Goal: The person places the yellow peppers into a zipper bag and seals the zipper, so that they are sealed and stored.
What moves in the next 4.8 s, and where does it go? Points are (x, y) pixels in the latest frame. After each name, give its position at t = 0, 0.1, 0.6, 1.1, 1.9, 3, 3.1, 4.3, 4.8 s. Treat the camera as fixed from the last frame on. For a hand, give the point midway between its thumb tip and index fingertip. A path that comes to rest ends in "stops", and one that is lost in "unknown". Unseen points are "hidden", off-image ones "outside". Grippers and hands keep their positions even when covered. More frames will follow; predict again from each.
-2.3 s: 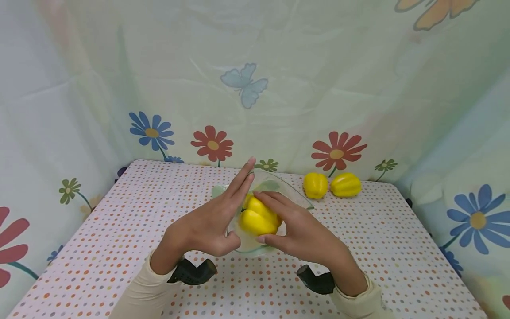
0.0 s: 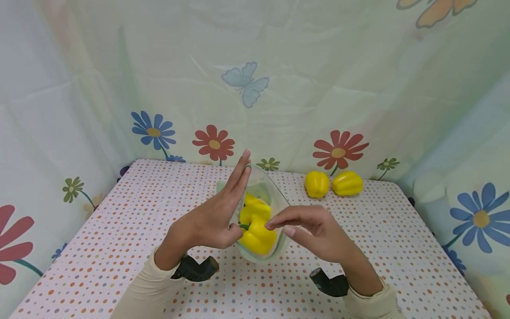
clear zipper bag with green seal: (261, 214) (261, 217) (261, 223) (259, 224) (257, 225) (258, 224) (257, 225) (254, 222) (258, 218)
yellow bell pepper: (316, 184) (316, 184) (316, 184) (316, 184) (316, 183) (310, 196) (304, 215) (264, 221) (270, 211)
left hand: (256, 195) (256, 196) (257, 201) (257, 201) (255, 201) (257, 201) (257, 202) stops
right hand: (288, 223) (305, 217) (324, 184) (327, 177) (331, 179) (328, 194) (323, 211) (282, 221) (284, 214)

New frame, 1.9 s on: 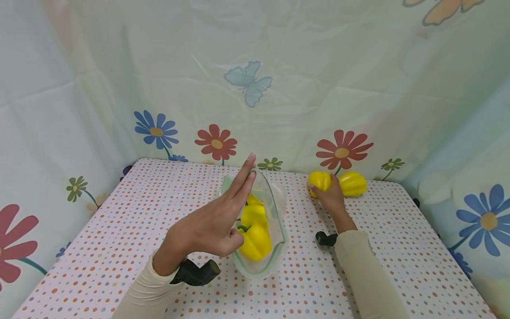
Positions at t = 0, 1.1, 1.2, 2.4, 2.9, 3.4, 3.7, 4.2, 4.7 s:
clear zipper bag with green seal: (260, 225) (261, 224) (260, 226) (257, 222) (261, 218) (267, 215) (266, 215) (266, 213) (264, 209)
yellow bell pepper: (320, 183) (315, 196) (309, 216) (268, 221) (274, 212) (267, 212) (261, 215) (262, 212) (261, 211)
right hand: (335, 179) (332, 194) (327, 212) (285, 221) (287, 215) (274, 215) (265, 213) (267, 207) (274, 204)

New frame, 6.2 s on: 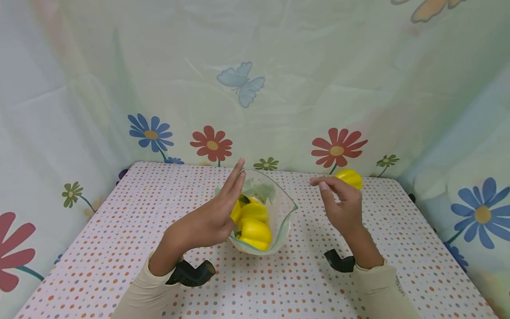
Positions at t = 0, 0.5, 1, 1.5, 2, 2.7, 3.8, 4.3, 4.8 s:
yellow bell pepper: (348, 181) (348, 181) (347, 182) (347, 181) (345, 180) (327, 173) (290, 201) (272, 222) (259, 217)
right hand: (329, 182) (359, 169) (365, 177) (361, 178) (359, 178) (340, 172) (310, 202) (294, 220) (275, 213)

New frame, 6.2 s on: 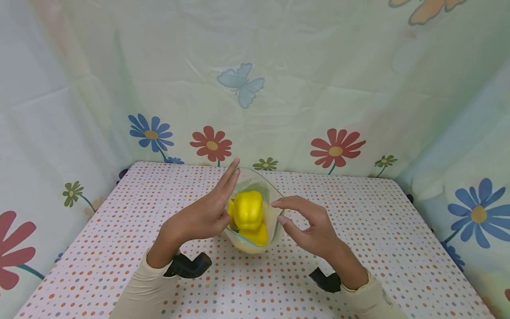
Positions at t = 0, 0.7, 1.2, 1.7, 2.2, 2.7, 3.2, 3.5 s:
yellow bell pepper: (256, 236) (256, 236) (256, 236) (251, 230) (256, 237) (250, 225) hidden hidden
yellow bell pepper: (248, 209) (248, 209) (248, 209) (246, 211) (252, 215) (249, 198) (246, 185) (243, 193)
left hand: (245, 190) (244, 191) (254, 203) (240, 224) (237, 231) (224, 220) (208, 193) (207, 169)
right hand: (287, 212) (293, 212) (303, 214) (305, 209) (317, 203) (328, 197) (341, 189) (352, 176)

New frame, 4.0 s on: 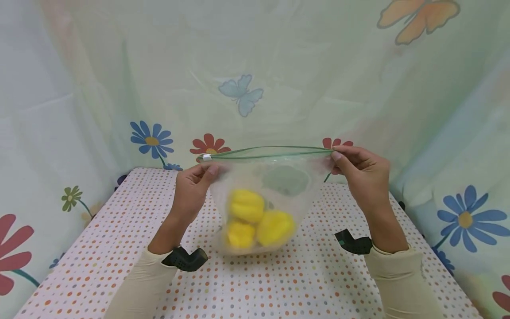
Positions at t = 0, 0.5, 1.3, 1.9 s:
clear zipper bag with green seal: (261, 199) (261, 205) (264, 211) (258, 206)
right hand: (344, 152) (247, 162) (228, 168) (256, 161)

